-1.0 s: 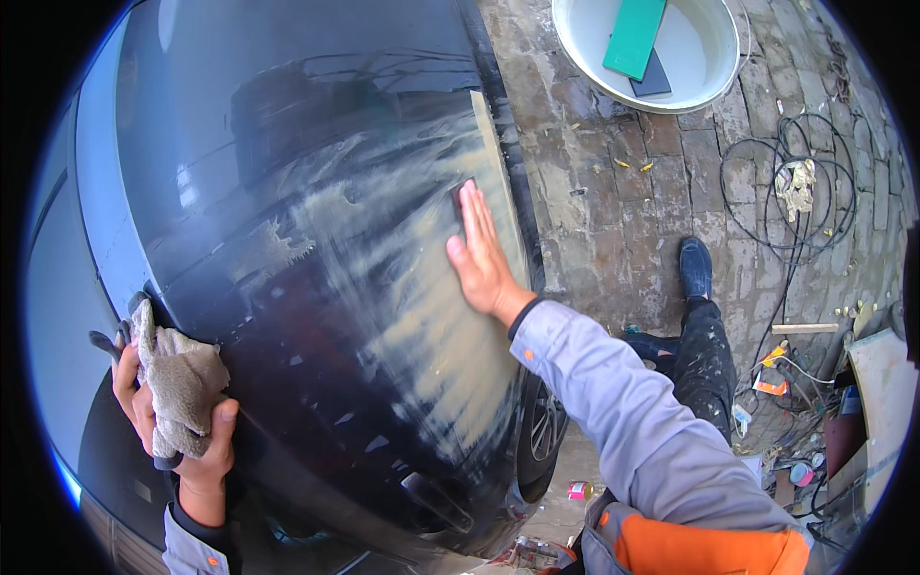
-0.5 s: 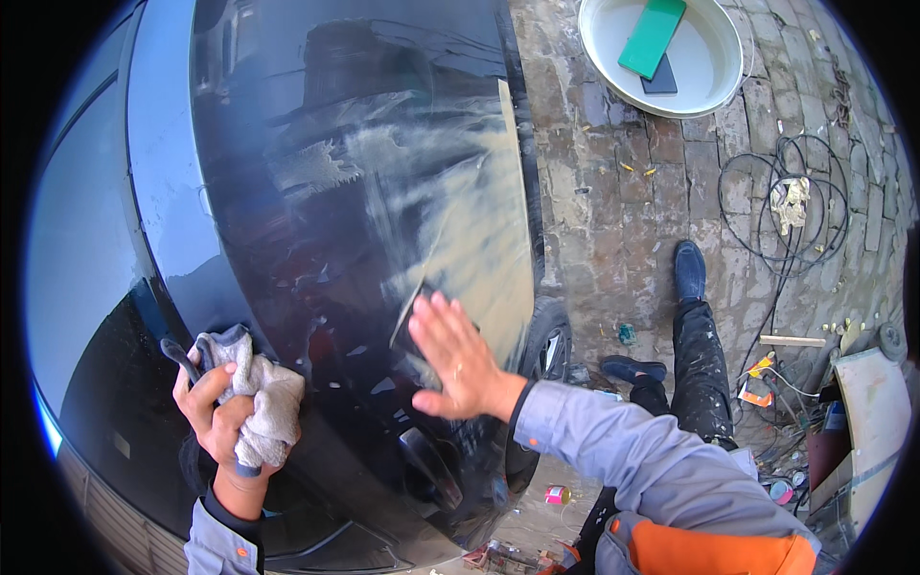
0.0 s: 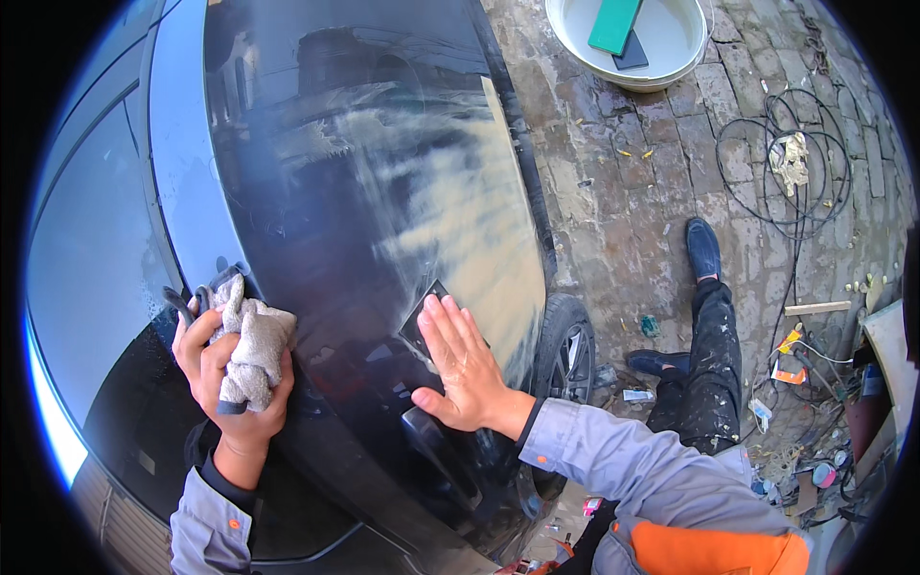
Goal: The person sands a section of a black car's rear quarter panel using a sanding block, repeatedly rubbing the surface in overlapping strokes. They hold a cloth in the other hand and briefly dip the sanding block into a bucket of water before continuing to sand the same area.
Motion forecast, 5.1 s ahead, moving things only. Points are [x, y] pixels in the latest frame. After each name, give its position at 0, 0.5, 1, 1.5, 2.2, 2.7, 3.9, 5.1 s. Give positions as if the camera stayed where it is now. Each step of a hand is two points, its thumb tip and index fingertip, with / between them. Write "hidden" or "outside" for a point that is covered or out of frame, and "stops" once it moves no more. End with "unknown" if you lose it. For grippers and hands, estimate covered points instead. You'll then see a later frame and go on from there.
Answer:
black sanding block: [433, 322] [408, 285] [391, 266] [374, 238] [373, 96] [407, 184] [399, 262] [453, 194]
left hand: [270, 352]/[244, 327] [274, 353]/[245, 337] [275, 358]/[248, 345] [276, 360]/[248, 345] [277, 365]/[248, 345] [273, 368]/[246, 348] [267, 365]/[246, 341] [273, 368]/[244, 353]
right hand: [409, 385]/[423, 293] [382, 355]/[400, 254] [367, 337]/[386, 239] [356, 319]/[369, 216] [335, 147]/[370, 83] [394, 250]/[411, 175] [377, 303]/[410, 221] [435, 248]/[457, 191]

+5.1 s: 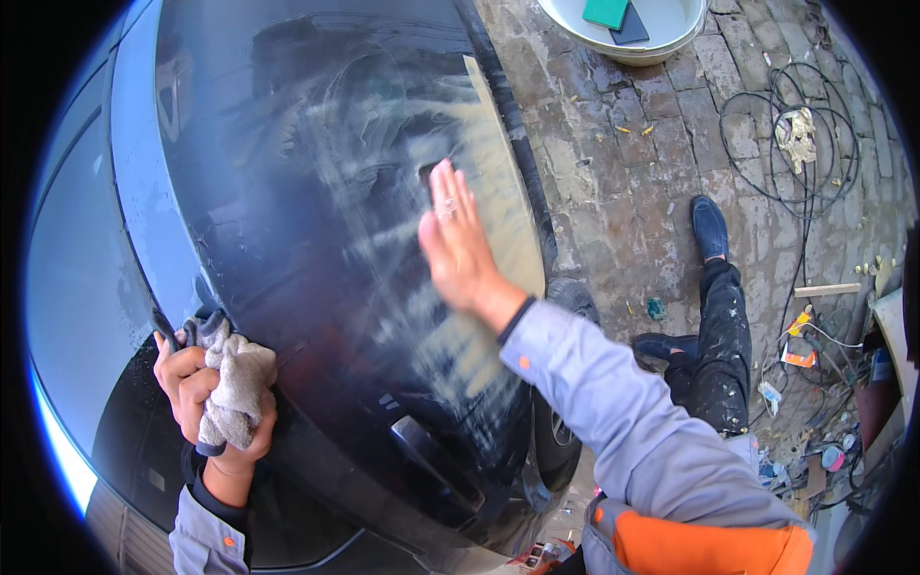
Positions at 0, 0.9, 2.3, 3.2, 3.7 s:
black sanding block: [436, 184] [456, 219] [471, 292] [504, 203] [442, 141]
bunched grey cloth: [234, 382] [229, 384] [218, 394] [206, 387] [208, 396]
left hand: [255, 386]/[223, 374] [246, 391]/[205, 349] [237, 396]/[217, 359] [225, 389]/[200, 350] [226, 396]/[204, 356]
right hand: [417, 245]/[441, 180] [449, 283]/[460, 216] [457, 357]/[467, 275] [480, 250]/[502, 203] [423, 208]/[446, 146]

